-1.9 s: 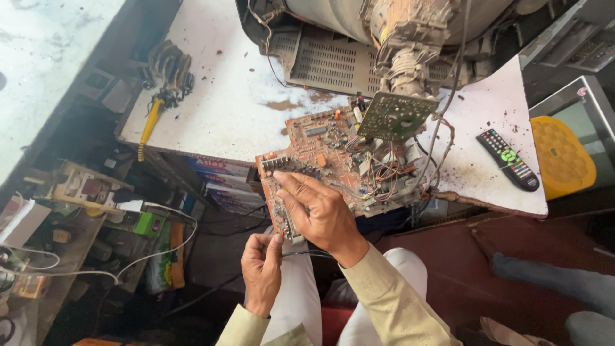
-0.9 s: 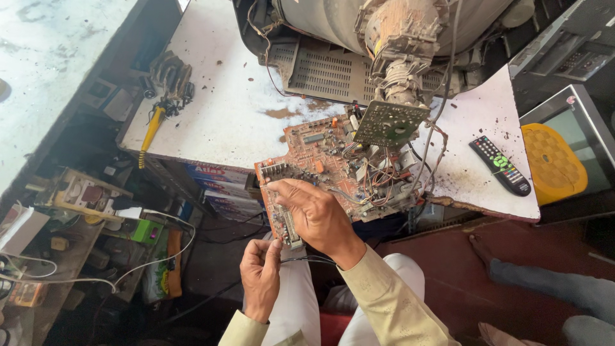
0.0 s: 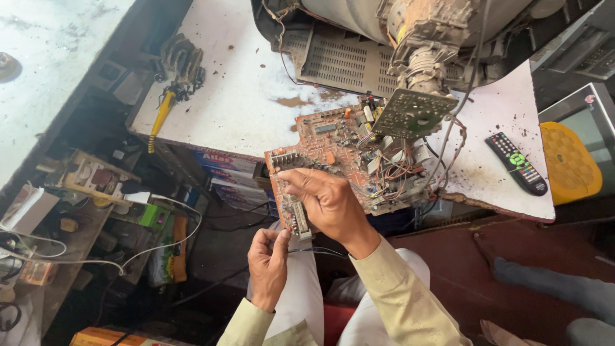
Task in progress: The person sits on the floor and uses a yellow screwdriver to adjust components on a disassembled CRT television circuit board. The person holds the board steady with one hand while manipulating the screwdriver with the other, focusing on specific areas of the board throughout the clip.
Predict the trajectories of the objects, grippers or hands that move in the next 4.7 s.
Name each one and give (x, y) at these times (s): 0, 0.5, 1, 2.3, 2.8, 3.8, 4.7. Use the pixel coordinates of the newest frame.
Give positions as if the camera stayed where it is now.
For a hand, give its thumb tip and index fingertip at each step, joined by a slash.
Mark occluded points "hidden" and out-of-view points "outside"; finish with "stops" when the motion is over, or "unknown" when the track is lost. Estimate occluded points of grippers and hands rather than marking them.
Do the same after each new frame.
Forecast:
right hand: (297, 190)/(283, 173) (304, 189)/(284, 176) (291, 192)/(280, 177) (285, 188)/(289, 165) (285, 187)/(283, 167) (291, 190)/(280, 170) (284, 194)/(279, 173)

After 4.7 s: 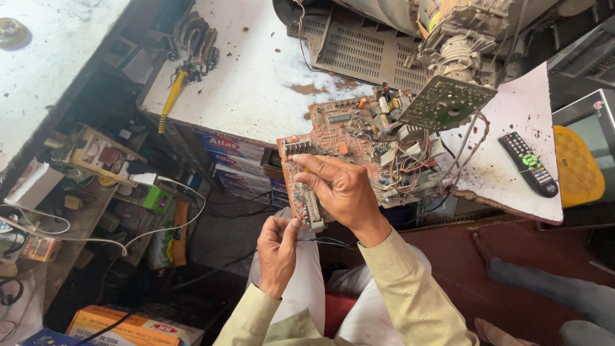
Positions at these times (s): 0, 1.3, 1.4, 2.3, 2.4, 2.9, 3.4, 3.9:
yellow screwdriver: (307, 171) hidden hidden (374, 234) (374, 227) (389, 194) (385, 176) (384, 175)
right hand: (299, 177)/(296, 155) (327, 249)/(321, 233) (337, 247)/(332, 232) (360, 226)/(365, 216) (360, 221)/(365, 209) (379, 192)/(390, 185) (379, 174)/(384, 163) (379, 174)/(384, 162)

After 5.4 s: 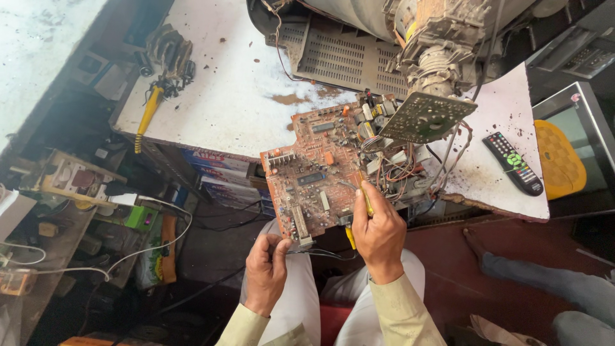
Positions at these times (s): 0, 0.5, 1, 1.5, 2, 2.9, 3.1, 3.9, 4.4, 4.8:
yellow screwdriver: (366, 196) (364, 198) (352, 181) (354, 183) (310, 238) (431, 235) (427, 235) (385, 216) (383, 212) (396, 222)
left hand: (288, 240)/(283, 245) (288, 241)/(282, 247) (289, 241)/(282, 247) (287, 239)/(279, 216) (288, 239)/(277, 216) (286, 244)/(290, 204) stops
right hand: (360, 194)/(366, 182) (357, 196)/(361, 185) (347, 181)/(350, 171) (350, 183)/(350, 172) (315, 256)/(318, 240) (433, 241)/(438, 232) (436, 238)/(437, 229) (381, 219)/(394, 209) (378, 214)/(389, 203) (384, 216)/(383, 207)

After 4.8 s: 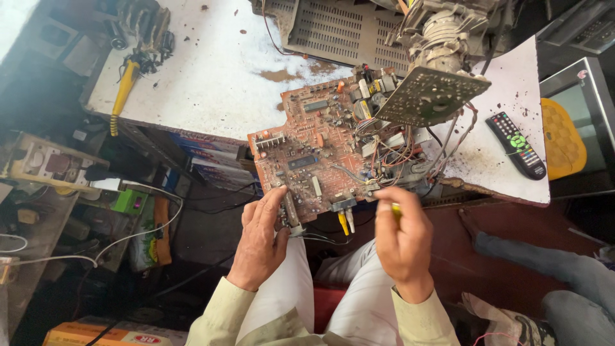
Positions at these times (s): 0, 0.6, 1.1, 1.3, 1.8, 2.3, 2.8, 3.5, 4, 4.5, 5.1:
yellow screwdriver: (395, 209) (352, 193) (350, 191) (350, 192) (352, 193) (349, 195) (349, 198) (345, 190) stops
right hand: (383, 203)/(381, 193) (337, 189)/(342, 190) (339, 187)/(345, 190) (341, 187)/(348, 192) (338, 187)/(345, 194) (335, 190)/(342, 193) (334, 194)/(337, 192) (335, 188)/(343, 188) (339, 188)/(344, 195) (338, 187)/(344, 195) (334, 190)/(339, 195)

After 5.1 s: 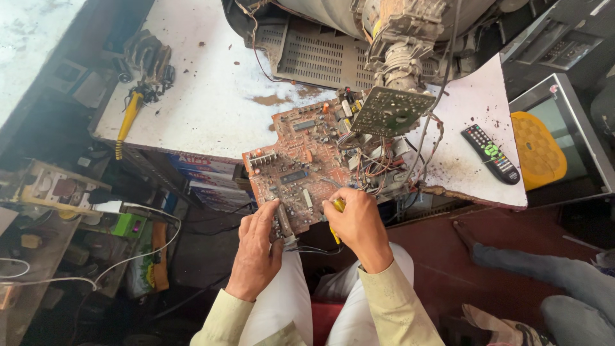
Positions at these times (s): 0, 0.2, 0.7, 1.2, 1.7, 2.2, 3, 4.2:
orange-brown TV circuit board: (321, 164) (321, 164) (320, 164) (320, 166) (320, 165) (320, 164) (320, 164) (325, 183)
yellow screwdriver: (338, 204) (339, 204) (347, 202) (346, 208) (356, 210) (333, 208) (363, 220) (355, 241)
left hand: (274, 246)/(275, 201) (275, 245)/(275, 201) (275, 245)/(274, 200) (275, 244)/(275, 200) (275, 245)/(274, 201) (275, 245)/(274, 201) (275, 245)/(274, 201) (297, 280)/(287, 237)
right hand: (325, 201)/(330, 206) (325, 199)/(331, 205) (334, 198)/(335, 202) (332, 204)/(334, 195) (353, 213)/(358, 196) (334, 210)/(340, 197) (350, 214)/(354, 200) (341, 233)/(348, 228)

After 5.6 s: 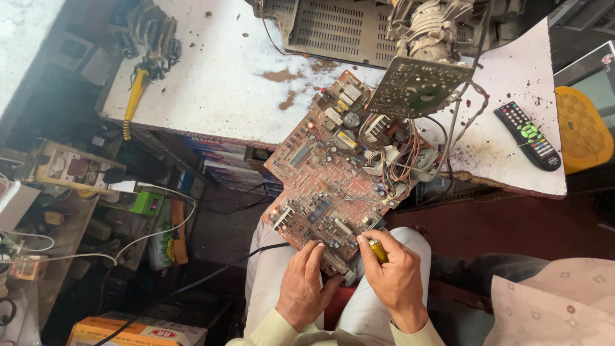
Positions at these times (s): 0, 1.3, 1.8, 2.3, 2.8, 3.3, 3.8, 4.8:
yellow screwdriver: (377, 249) (372, 239) (366, 241) (364, 243) (363, 243) (363, 243) (362, 244) (367, 233)
right hand: (361, 238)/(365, 234) (355, 231)/(361, 216) (352, 236)/(357, 226) (349, 237)/(355, 227) (348, 238)/(352, 229) (347, 238)/(352, 229) (347, 238)/(352, 230) (350, 225)/(357, 210)

